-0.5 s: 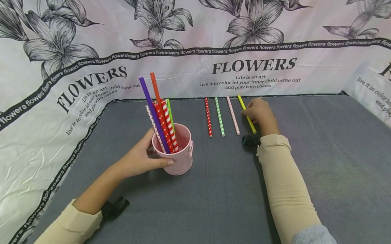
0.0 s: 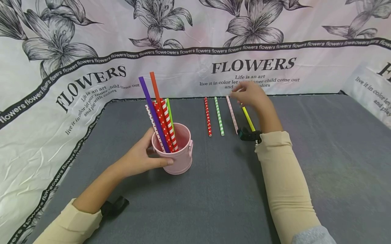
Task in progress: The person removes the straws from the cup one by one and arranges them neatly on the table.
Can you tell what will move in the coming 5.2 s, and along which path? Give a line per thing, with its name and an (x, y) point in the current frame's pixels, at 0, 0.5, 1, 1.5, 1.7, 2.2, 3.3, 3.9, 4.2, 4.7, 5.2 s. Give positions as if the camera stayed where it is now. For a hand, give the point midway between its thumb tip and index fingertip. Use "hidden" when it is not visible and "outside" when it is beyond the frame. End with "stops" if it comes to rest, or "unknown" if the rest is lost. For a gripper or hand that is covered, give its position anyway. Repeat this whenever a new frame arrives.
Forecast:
red and white striped straw: (170, 125) (170, 125) (169, 126) (156, 128) (156, 129) (161, 129) (178, 80) (227, 61) (242, 66) (256, 80) (258, 92)
right hand: (234, 95) (194, 99) (170, 126) (167, 146) (170, 147) (170, 142) (181, 93) (227, 63) (242, 61) (255, 77) (258, 90)

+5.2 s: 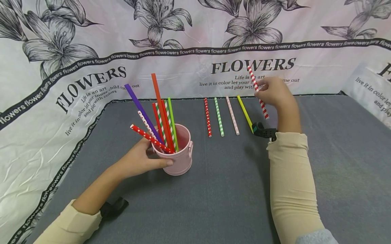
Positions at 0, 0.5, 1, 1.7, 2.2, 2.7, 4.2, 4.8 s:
red and white striped straw: (258, 92) (257, 104) (255, 113) stops
right hand: (258, 90) (256, 102) (255, 110) (257, 112) (256, 112) (256, 101) (163, 145) (164, 150)

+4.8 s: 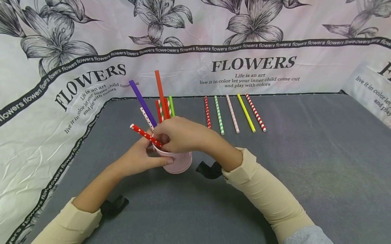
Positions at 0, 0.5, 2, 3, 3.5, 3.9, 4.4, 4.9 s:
red polka-dot straw: (152, 139) (154, 127) (264, 70) (272, 101) (270, 107) (270, 108) (271, 109) (272, 111)
right hand: (164, 149) (164, 137) (265, 62) (274, 98) (273, 105) (272, 106) (271, 104) (270, 86)

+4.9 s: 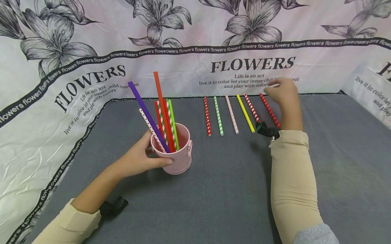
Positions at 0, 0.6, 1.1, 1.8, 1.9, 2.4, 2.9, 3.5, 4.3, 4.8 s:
long orange straw: (164, 112) (164, 112) (164, 112) (155, 113) (153, 113) (159, 114) (190, 68) (260, 91) (290, 118) (290, 120)
left hand: (172, 143) (162, 144) stops
right hand: (269, 86) (225, 111) (172, 122) (163, 130) (163, 130) (170, 135) (188, 82) (258, 91) (285, 112) (201, 110)

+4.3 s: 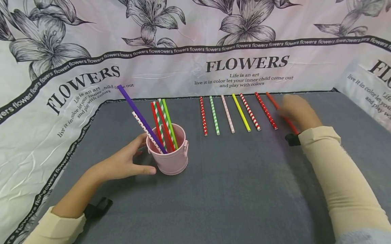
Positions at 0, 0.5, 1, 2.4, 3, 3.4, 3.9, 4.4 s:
long purple straw: (143, 119) (143, 119) (142, 119) (221, 62) (257, 87) (279, 102) (302, 119) (302, 119)
right hand: (280, 110) (196, 110) (155, 137) (222, 64) unknown

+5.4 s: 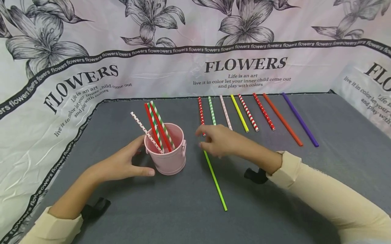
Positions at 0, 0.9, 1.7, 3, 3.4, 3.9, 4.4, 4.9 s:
light green and white striped straw: (163, 125) hidden (230, 174) stops
thin red straw: (161, 127) (161, 127) (161, 127) (235, 153) (245, 175) stops
dark green and white striped straw: (156, 127) (156, 127) (156, 127) (156, 127) (156, 127) (158, 126) (208, 100) (261, 172)

